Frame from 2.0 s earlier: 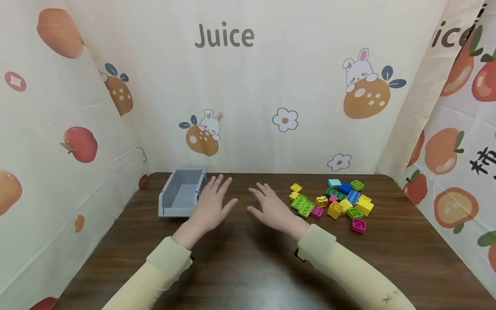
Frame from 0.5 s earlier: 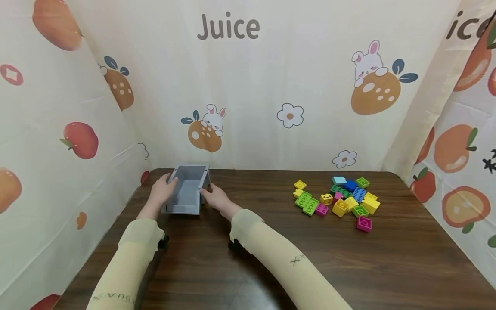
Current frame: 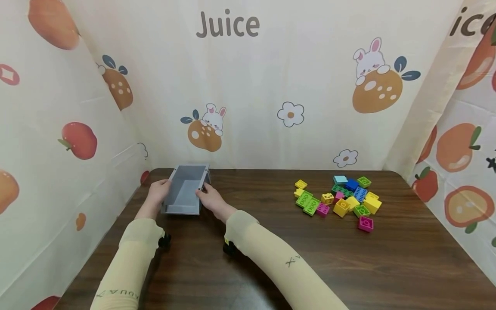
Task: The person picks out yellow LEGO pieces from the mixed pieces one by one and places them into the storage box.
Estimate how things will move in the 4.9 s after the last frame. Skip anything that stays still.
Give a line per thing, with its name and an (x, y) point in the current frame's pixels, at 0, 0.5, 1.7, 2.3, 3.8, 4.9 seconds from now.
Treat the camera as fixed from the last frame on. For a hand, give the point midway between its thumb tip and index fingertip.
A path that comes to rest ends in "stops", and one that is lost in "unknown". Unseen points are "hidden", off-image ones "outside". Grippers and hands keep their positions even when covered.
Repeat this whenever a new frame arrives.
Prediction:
gray plastic storage box: (187, 189) (188, 191) (203, 195) (213, 200) (241, 208) (267, 212)
left hand: (168, 181) (169, 181) (186, 189) (194, 193) (222, 202) (248, 206)
right hand: (198, 187) (199, 187) (217, 193) (227, 199) (258, 207) (286, 212)

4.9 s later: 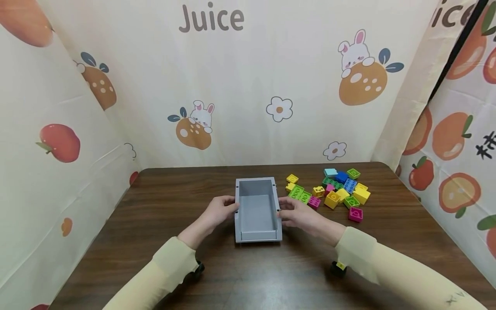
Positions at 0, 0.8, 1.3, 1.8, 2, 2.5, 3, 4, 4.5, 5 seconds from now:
gray plastic storage box: (257, 209) (268, 210) stops
flat yellow square LEGO piece: (292, 178) (292, 178) (292, 178) (292, 178) (292, 178) (288, 178) (287, 179) (286, 170) (285, 163) (273, 176)
left hand: (239, 204) (247, 197) (251, 185) (251, 185) (251, 185) (251, 186) (247, 188) (248, 192) stops
right hand: (277, 208) (289, 208) (291, 205) (293, 181) (292, 174) (288, 176) (288, 181) (288, 173) (281, 166) (269, 179)

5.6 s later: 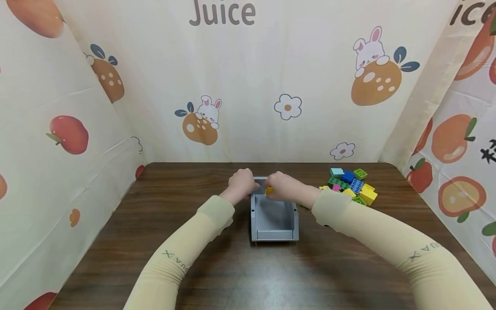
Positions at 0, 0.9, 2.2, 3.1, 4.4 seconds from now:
flat yellow square LEGO piece: (269, 190) (262, 206) stops
right hand: (265, 195) (260, 211) (262, 198) (288, 171) (292, 184)

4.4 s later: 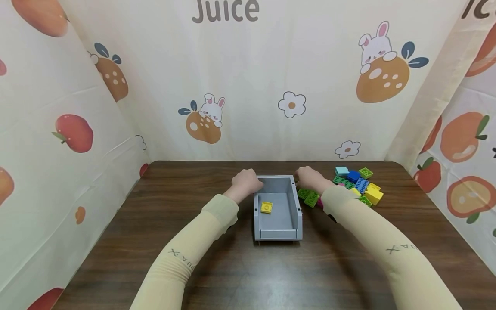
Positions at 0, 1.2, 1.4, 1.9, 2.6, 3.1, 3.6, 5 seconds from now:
small yellow LEGO brick: (298, 183) (300, 185) (301, 184) (301, 181) (301, 174) (296, 170) (291, 176) (275, 209)
right hand: (295, 183) (298, 188) (299, 187) (300, 183) (299, 178) (293, 175) (286, 180) (271, 214)

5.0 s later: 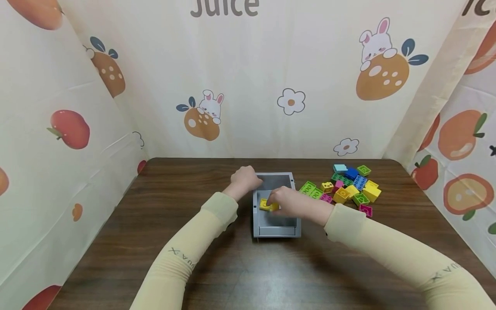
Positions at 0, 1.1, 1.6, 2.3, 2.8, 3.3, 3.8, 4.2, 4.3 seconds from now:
small yellow LEGO brick: (274, 207) (265, 218) stops
right hand: (270, 212) (263, 222) (264, 223) (265, 217) (272, 200) (289, 182) (312, 173) (321, 172) (322, 172)

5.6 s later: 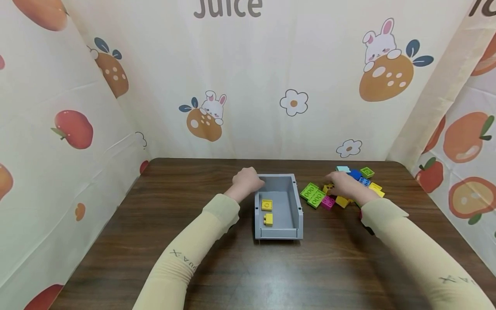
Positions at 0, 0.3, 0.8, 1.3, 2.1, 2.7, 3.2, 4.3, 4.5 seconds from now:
yellow four-stud LEGO brick: (328, 189) (327, 188) (326, 187) (326, 186) (324, 180) (318, 176) (312, 174) (298, 180) (295, 180)
right hand: (326, 188) (326, 189) (328, 188) (326, 187) (325, 182) (318, 177) (310, 175) (295, 183) (293, 185)

